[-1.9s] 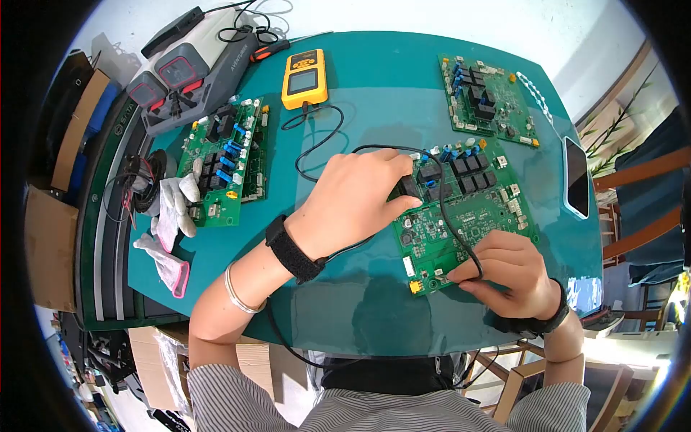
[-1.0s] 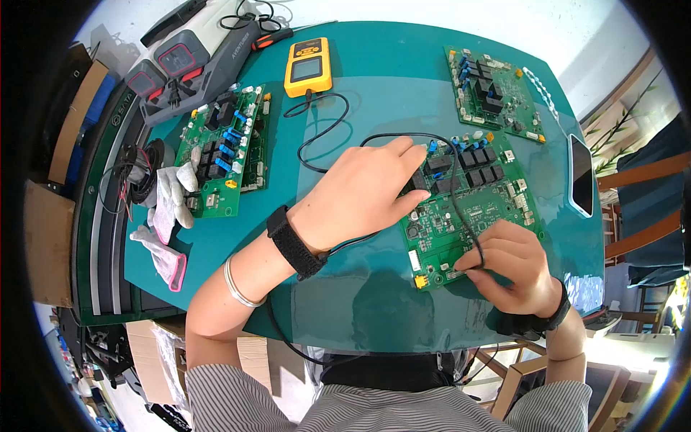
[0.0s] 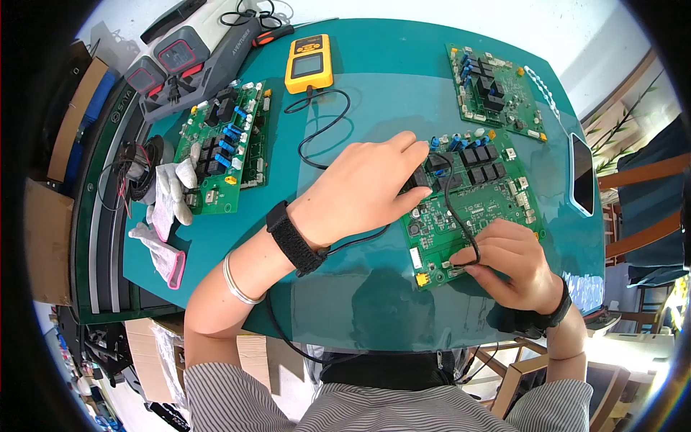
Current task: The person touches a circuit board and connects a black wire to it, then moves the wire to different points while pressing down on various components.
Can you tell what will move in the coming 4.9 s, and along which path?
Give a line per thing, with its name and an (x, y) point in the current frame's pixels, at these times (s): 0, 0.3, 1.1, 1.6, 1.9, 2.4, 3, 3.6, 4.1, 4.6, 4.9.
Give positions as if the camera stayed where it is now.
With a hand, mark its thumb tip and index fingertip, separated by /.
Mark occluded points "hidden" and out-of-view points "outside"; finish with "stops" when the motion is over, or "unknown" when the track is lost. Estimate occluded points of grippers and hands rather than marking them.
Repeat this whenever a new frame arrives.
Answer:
black wire with alligator clip: (447, 194) (461, 192) (464, 186) (465, 181) (458, 186) (457, 184) (452, 185) (451, 181) (451, 182) (446, 189) (443, 193)
right hand: (465, 270)/(461, 261) (474, 264)/(466, 257) (481, 248)/(479, 246) (493, 220)/(485, 208) (485, 224)/(475, 210) (488, 221)/(480, 208) (486, 220)/(477, 207) (489, 225)/(480, 213) (485, 233)/(478, 218) (472, 251)/(457, 226) (464, 256)/(453, 230)

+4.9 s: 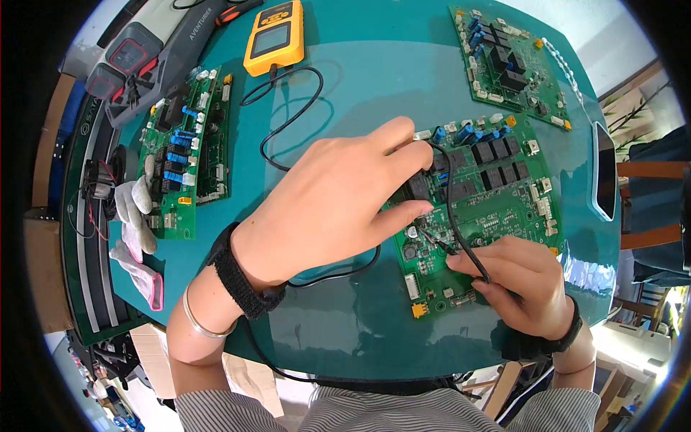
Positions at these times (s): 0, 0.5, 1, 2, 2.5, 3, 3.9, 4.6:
right hand: (471, 285)/(460, 258) (473, 286)/(463, 263) (478, 284)/(466, 262) (476, 283)/(463, 260) (479, 276)/(468, 254) (483, 265)/(471, 242) (460, 318)/(452, 290) (463, 309)/(456, 302)

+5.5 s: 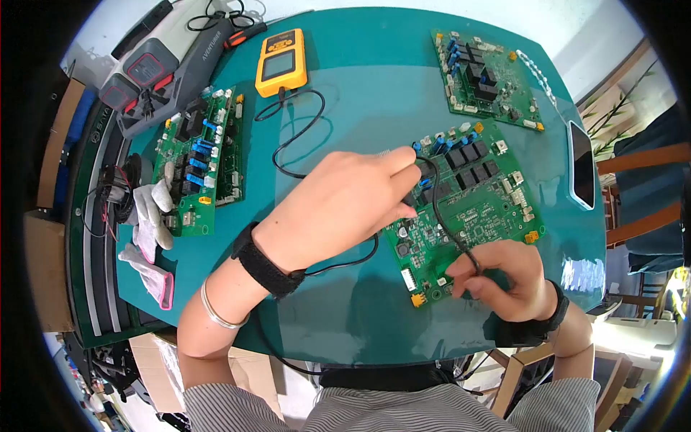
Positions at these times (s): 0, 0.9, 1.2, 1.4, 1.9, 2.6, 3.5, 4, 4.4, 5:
green circuit board: (457, 210) (428, 253) (427, 250) (426, 248) (427, 248) (428, 242) (390, 170) (396, 173) stops
black wire with alligator clip: (435, 205) (439, 269) (441, 266) (438, 249) (446, 266) (465, 273) (410, 198) (414, 196) stops
left hand: (404, 214)/(396, 188) (395, 326)/(391, 326) (421, 324)/(453, 294) (412, 324)/(441, 271) (408, 337)/(437, 289) (412, 333)/(434, 278) (402, 243)/(401, 172) (399, 249)/(399, 175) (398, 248)/(402, 176) (402, 252)/(403, 178)
right hand: (461, 287)/(447, 275) (498, 246)/(482, 237) (496, 248)/(483, 238) (494, 249)/(482, 238) (513, 237)/(499, 225) (536, 244)/(521, 233) (477, 252)/(475, 241) (469, 263)/(472, 255) (466, 263)/(468, 253) (477, 257)/(476, 247)

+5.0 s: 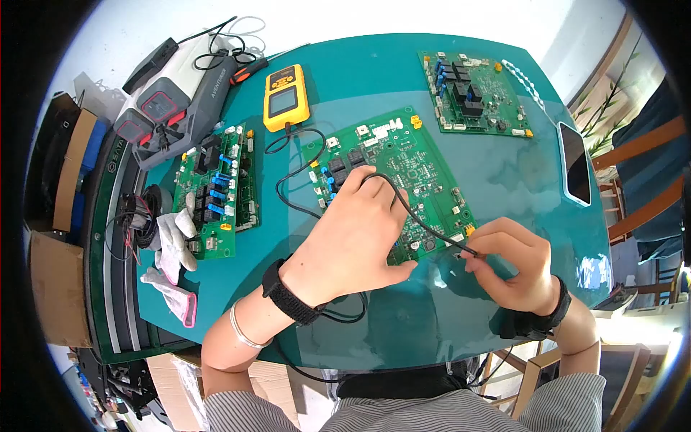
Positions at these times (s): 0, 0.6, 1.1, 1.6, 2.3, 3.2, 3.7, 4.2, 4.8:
green circuit board: (394, 194) (395, 195) (394, 199) (406, 222) (370, 189) (401, 219) (406, 227) (392, 211) (377, 191)
black wire with alligator clip: (410, 213) (410, 204) (410, 206) (416, 231) (400, 219) (411, 219) (420, 213) (432, 198) (420, 178)
left hand: (404, 264)/(399, 198) (391, 258)/(397, 199) (381, 252)/(376, 206) (386, 287)/(392, 236) (367, 241)/(358, 202) (357, 272)/(378, 235) (369, 289)/(387, 252) (378, 268)/(379, 227) (364, 239)/(360, 196)
right hand: (470, 262)/(467, 253) (487, 244)/(484, 234) (488, 245)/(486, 238) (493, 249)/(491, 243) (475, 257)/(476, 249) (476, 249)/(473, 241) (468, 252)/(465, 241) (487, 254)/(488, 248) (474, 259)/(481, 252)

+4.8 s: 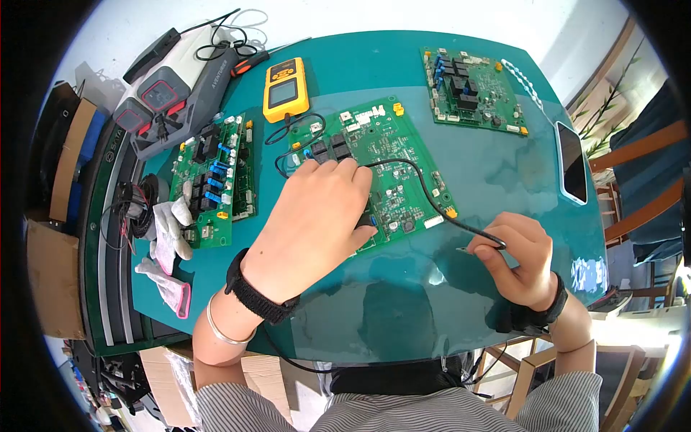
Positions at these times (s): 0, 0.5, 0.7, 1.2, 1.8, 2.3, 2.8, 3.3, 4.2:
black wire with alligator clip: (417, 168) (431, 173) (433, 173) (433, 181) (433, 181) (434, 184) (434, 190) (427, 189) (433, 194)
left hand: (360, 229)/(357, 185) (362, 235)/(368, 189) (363, 235)/(373, 186) (363, 235)/(371, 186) (364, 233)/(373, 185) (363, 232)/(371, 186) (363, 232)/(371, 185) stops
right hand: (470, 250)/(477, 243) (469, 243)/(471, 234) (464, 247)/(462, 236) (458, 258)/(449, 242) (458, 258)/(456, 243) (455, 252)/(479, 251) (453, 263)/(472, 254) (452, 262)/(463, 253) (451, 265)/(458, 254)

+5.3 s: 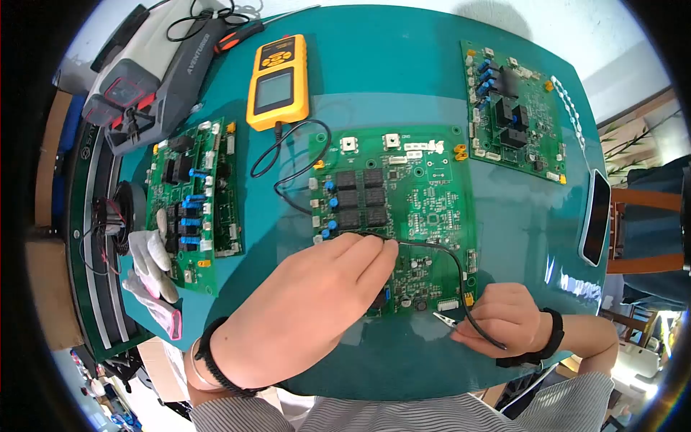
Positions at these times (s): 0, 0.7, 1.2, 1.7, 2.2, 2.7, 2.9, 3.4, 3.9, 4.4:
black wire with alligator clip: (451, 254) (454, 236) (452, 244) (452, 235) (452, 236) (451, 236) (452, 242) (448, 252) (449, 256) (435, 270)
left hand: (350, 318)/(389, 251) (351, 312)/(394, 247) (351, 313)/(396, 245) (349, 312)/(395, 246) (348, 313)/(391, 248) (352, 310)/(396, 246) (351, 311)/(394, 248) (354, 307)/(396, 247) (354, 305)/(393, 249) (355, 282)/(382, 253)
right hand: (452, 332)/(470, 328) (471, 316)/(474, 303) (457, 330)/(463, 312) (455, 324)/(457, 307) (460, 324)/(468, 309) (454, 321)/(462, 307) (454, 329)/(461, 312) (448, 336)/(455, 322) (477, 325)/(478, 318) (451, 347)/(454, 338)

